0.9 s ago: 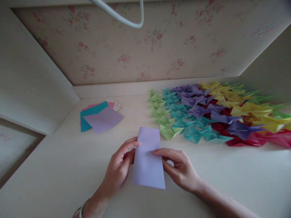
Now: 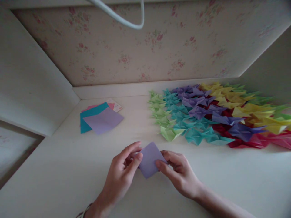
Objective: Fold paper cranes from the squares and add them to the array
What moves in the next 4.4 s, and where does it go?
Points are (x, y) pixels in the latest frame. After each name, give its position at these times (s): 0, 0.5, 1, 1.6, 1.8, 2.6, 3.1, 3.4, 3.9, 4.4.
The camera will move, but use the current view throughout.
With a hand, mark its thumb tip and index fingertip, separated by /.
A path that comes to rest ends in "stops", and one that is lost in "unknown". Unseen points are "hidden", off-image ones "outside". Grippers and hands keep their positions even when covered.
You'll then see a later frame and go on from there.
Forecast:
lavender origami paper: (151, 160) (153, 159) (156, 161) (155, 160) (156, 160) (157, 170) (159, 163) (158, 162) (150, 158) (149, 155)
left hand: (141, 155)/(142, 145) (147, 157)/(149, 145) (147, 160)/(149, 147) (153, 168)/(147, 145) (151, 165)/(147, 145) (150, 163)/(154, 149) (149, 161)/(152, 150) (148, 160)/(151, 150) (145, 155)/(149, 153) (140, 154)/(142, 143)
right hand: (157, 161)/(160, 172) (159, 152)/(153, 148) (159, 148)/(154, 148) (160, 146)/(155, 146) (160, 147)/(156, 147) (157, 154)/(150, 148) (160, 147)/(155, 143) (159, 147)/(154, 144) (154, 150)/(149, 151) (156, 148)/(150, 153)

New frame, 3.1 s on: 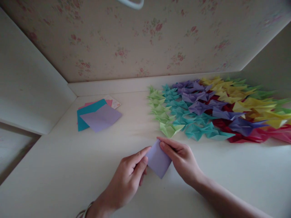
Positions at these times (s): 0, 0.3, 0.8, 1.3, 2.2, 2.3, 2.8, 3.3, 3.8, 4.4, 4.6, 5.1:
lavender origami paper: (159, 159) (157, 159) (149, 155) (149, 152) (149, 152) (149, 151) (149, 149) (146, 147) (147, 147) (143, 145) stops
left hand: (148, 158)/(151, 146) (148, 157)/(151, 147) (144, 152)/(148, 149) (139, 151)/(141, 140) (139, 150)/(140, 138) (138, 150)/(139, 138) (137, 151)/(137, 138) (135, 149)/(134, 136) (136, 149)/(134, 137) (135, 147)/(132, 136) (137, 147)/(131, 135) (146, 155)/(133, 136)
right hand: (160, 143)/(154, 140) (159, 144)/(153, 140) (153, 146)/(148, 148) (156, 144)/(150, 149) (151, 152)/(147, 169) (151, 154)/(146, 168) (147, 164)/(145, 173) (148, 162)/(149, 175) (151, 164)/(153, 177) (149, 162)/(151, 172) (151, 160)/(148, 162) (158, 148)/(154, 146)

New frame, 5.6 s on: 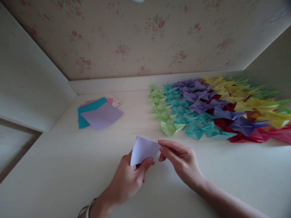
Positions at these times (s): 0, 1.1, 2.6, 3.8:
lavender origami paper: (145, 150) (145, 150) (151, 155) (148, 157)
left hand: (152, 157)/(150, 167) (153, 157)/(154, 166) (155, 163)/(146, 179) (141, 147)/(142, 159)
right hand: (160, 147)/(156, 143) (161, 146)/(160, 159) (157, 147)/(158, 159) (154, 152)/(156, 169)

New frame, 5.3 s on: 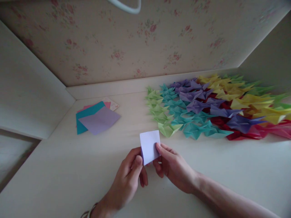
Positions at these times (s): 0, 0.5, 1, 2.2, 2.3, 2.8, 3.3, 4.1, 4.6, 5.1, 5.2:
lavender origami paper: (150, 147) (151, 151) (141, 162) (134, 139) (136, 141) (138, 143) (143, 153) (140, 143) (144, 141) (140, 140) (139, 140)
left hand: (143, 155)/(149, 154) (141, 158)/(148, 159) (153, 164)/(149, 152) (137, 145)/(123, 137) (138, 146)/(124, 138) (139, 147)/(140, 148) (140, 148)/(141, 158) (141, 150)/(143, 159) (142, 157)/(144, 151) (139, 153)/(139, 150) (140, 152)/(139, 151)
right hand: (156, 143)/(154, 154) (158, 150)/(153, 160) (148, 161)/(145, 171) (157, 159)/(151, 153) (161, 160)/(149, 159) (159, 160)/(148, 155) (156, 162)/(150, 159) (155, 148)/(153, 153) (157, 147)/(156, 154) (155, 153)/(155, 161) (155, 151)/(155, 161)

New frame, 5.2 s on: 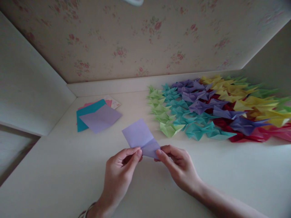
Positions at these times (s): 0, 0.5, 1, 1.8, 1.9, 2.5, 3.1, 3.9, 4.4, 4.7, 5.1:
lavender origami paper: (141, 139) (143, 142) (143, 143) (143, 145) (143, 146) (140, 147) (147, 154) (134, 140) (138, 159) (146, 151) (146, 151)
left hand: (142, 152)/(141, 151) (144, 154)/(137, 162) (146, 151)/(140, 145) (147, 153)/(151, 157) (147, 153)/(151, 156) (148, 153)/(151, 156) (149, 159)/(150, 174) (136, 145)/(137, 153) (138, 151)/(139, 148) (131, 145)/(136, 140) (139, 146)/(140, 138)
right hand: (158, 151)/(157, 161) (159, 149)/(161, 161) (159, 148)/(162, 160) (159, 150)/(162, 153) (159, 150)/(162, 153) (157, 151)/(158, 153) (149, 162)/(153, 146) (154, 151)/(151, 145) (157, 145)/(157, 138) (163, 154)/(159, 134) (153, 165)/(145, 161)

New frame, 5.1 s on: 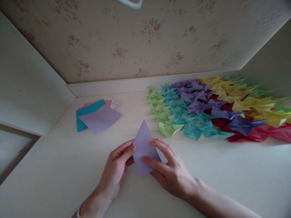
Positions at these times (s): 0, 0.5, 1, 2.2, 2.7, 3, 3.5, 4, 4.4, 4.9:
lavender origami paper: (145, 150) (146, 141) (147, 140) (151, 146) (151, 147) (151, 148) (150, 148) (147, 147) (149, 149) (143, 140)
left hand: (137, 145)/(139, 138) (140, 148)/(138, 140) (143, 154)/(144, 149) (146, 156)/(148, 155) (147, 157)/(149, 158) (146, 157)/(148, 158) (145, 152)/(139, 140) (144, 153)/(143, 157) (144, 154)/(143, 159) (135, 145)/(135, 144)
right hand: (152, 165)/(144, 161) (156, 147)/(152, 155) (158, 146)/(154, 152) (157, 147)/(166, 158) (157, 146)/(167, 157) (158, 147)/(167, 158) (156, 147)/(162, 144) (152, 151)/(152, 144) (146, 161)/(148, 145) (150, 151)/(150, 143)

